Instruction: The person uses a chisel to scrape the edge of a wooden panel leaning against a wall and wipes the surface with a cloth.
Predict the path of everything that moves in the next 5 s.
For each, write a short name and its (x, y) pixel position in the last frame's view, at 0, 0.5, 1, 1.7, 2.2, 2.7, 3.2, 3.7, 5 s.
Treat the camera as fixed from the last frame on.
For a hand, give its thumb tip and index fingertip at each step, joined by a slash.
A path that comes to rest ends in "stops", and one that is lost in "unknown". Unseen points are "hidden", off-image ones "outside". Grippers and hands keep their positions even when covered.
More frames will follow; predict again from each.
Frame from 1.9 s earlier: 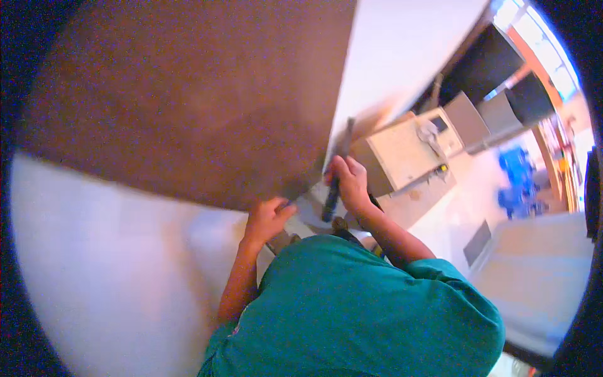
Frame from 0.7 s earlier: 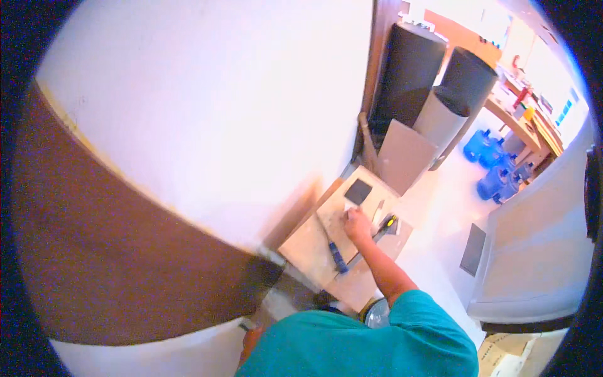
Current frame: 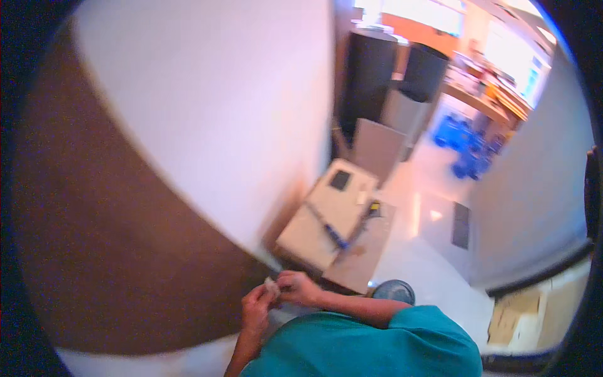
small whitish cloth: (272, 287) hidden (99, 362) (84, 355) hidden (73, 354) hidden hidden hidden
left hand: (273, 289)/(275, 284) (114, 375)/outside (108, 343)/(101, 345) (85, 343)/(85, 340) unknown
right hand: (279, 298)/(277, 291) (258, 300)/(257, 297) (272, 296)/(272, 296) (271, 299)/(272, 298) (270, 301)/(272, 299) (248, 284)/(248, 285) (170, 145)/(174, 126) (163, 154)/(169, 131) (166, 154)/(170, 133)

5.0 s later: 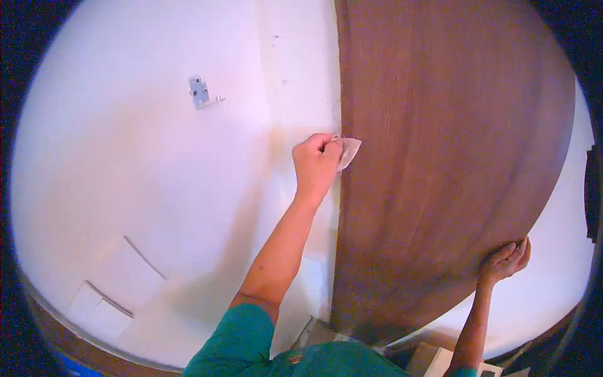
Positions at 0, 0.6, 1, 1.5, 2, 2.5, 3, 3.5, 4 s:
small whitish cloth: (346, 151) (349, 116) (351, 144) (341, 78) (340, 81) (334, 110) (343, 123) (356, 157) (356, 200)
left hand: (338, 135)/(335, 135) (336, 110)/(335, 114) (334, 138)/(333, 132) (361, 94)/(339, 63) (358, 102)/(339, 72) (349, 135)/(344, 110) (352, 127)/(342, 117) (354, 159)/(350, 152) (358, 200)/(357, 190)
right hand: (515, 243)/(526, 236) (514, 242)/(526, 235) (511, 241)/(524, 234) (510, 248)/(522, 240) (509, 247)/(522, 238) (508, 247)/(522, 238) (509, 247)/(525, 239) (416, 104)/(390, 80) (393, 85)/(388, 86)

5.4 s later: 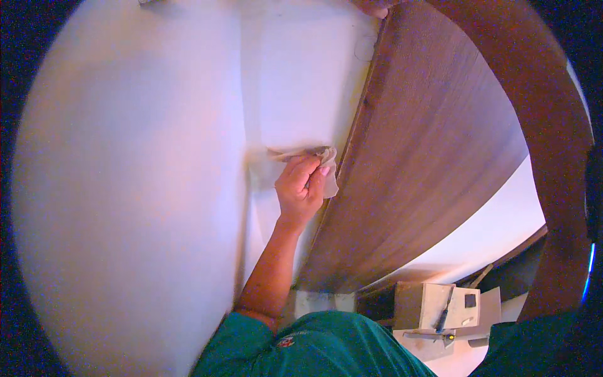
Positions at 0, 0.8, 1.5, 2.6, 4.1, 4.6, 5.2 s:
blue-handled chisel: (446, 310) (446, 310) (446, 310) (443, 322) (292, 226) (355, 176) (377, 135)
small whitish cloth: (324, 168) (325, 166) (421, 295) (451, 315) stops
left hand: (322, 165)/(318, 160) (323, 164)/(318, 159) (397, 305)/(400, 294) (392, 302)/(386, 298) (313, 275)/(297, 237) (339, 220)/(338, 192) (356, 200)/(352, 168)
right hand: (394, 16)/(389, 15) (404, 14)/(389, 10) (417, 304)/(419, 295) (444, 315)/(447, 317) (435, 122)/(447, 53) (343, 221)/(358, 192) (332, 160)/(381, 164)

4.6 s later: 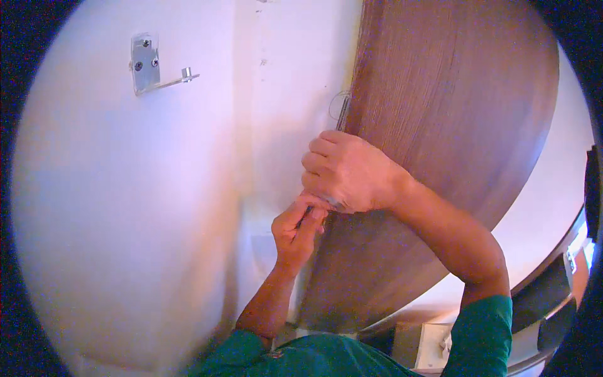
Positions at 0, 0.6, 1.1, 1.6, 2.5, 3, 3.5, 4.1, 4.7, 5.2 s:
blue-handled chisel: (325, 174) (332, 143) (343, 150) (351, 133) (302, 174) (326, 155) (319, 151) (375, 135) (347, 158) (341, 162)
left hand: (318, 210)/(318, 190) (325, 190)/(322, 168) (337, 198)/(336, 186) (342, 178)/(340, 159) (303, 204)/(297, 185) (327, 194)/(311, 164) (324, 193)/(308, 163) (374, 170)/(362, 143) (349, 191)/(336, 169) (344, 193)/(329, 173)
right hand: (314, 203)/(324, 183) (301, 156)/(326, 155) (313, 163)/(338, 165) (324, 148)/(328, 140) (357, 45)/(355, 48) (374, 38)/(385, 44) (321, 103)/(334, 110) (379, 96)/(386, 102) (390, 70)/(383, 49) (386, 140)/(377, 120)

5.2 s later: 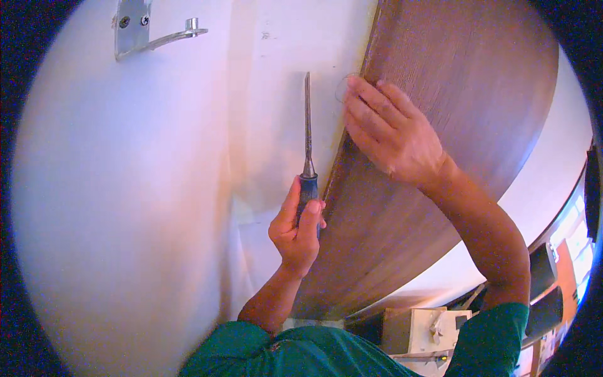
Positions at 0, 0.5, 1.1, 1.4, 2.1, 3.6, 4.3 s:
blue-handled chisel: (309, 165) (305, 163) (281, 162) (344, 162) (369, 215) (338, 153) (331, 148)
left hand: (313, 202)/(295, 177) (310, 203)/(291, 174) (303, 203)/(281, 177) (333, 202)/(326, 186) (310, 30)/(301, 37) (333, 83)/(319, 63) (336, 80)/(326, 62)
right hand: (365, 141)/(354, 115) (374, 110)/(361, 70) (339, 138)/(342, 95) (346, 174)/(348, 145) (373, 214)/(365, 201) (330, 122)/(318, 107) (323, 119)/(316, 102)

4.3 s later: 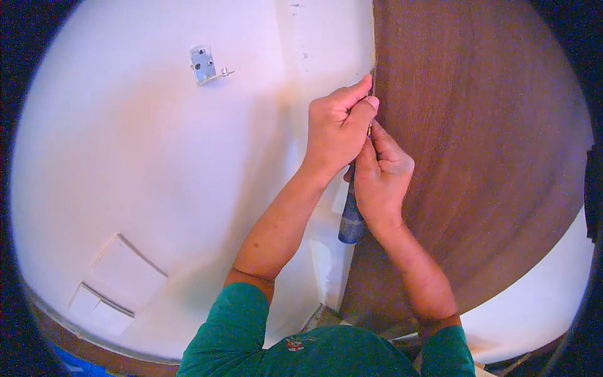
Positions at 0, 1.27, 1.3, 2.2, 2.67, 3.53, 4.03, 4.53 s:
blue-handled chisel: (362, 162) (402, 211) (405, 215) (410, 278) (442, 376) outside outside hidden
black sandpaper piece: outside outside outside outside outside outside (497, 357) (423, 310)
left hand: (371, 100)/(366, 83) (366, 70)/(361, 65) (367, 66)/(363, 63) (395, 88)/(364, 54) (388, 145)/(362, 115) (326, 264)/(323, 249) (392, 311)/(393, 286) (402, 314)/(425, 290)
right hand: (359, 135)/(359, 120) (397, 201)/(401, 182) (399, 207)/(403, 189) (405, 269)/(414, 255) (455, 366)/(459, 362) outside (493, 365)/(492, 366) (450, 311)/(443, 312)

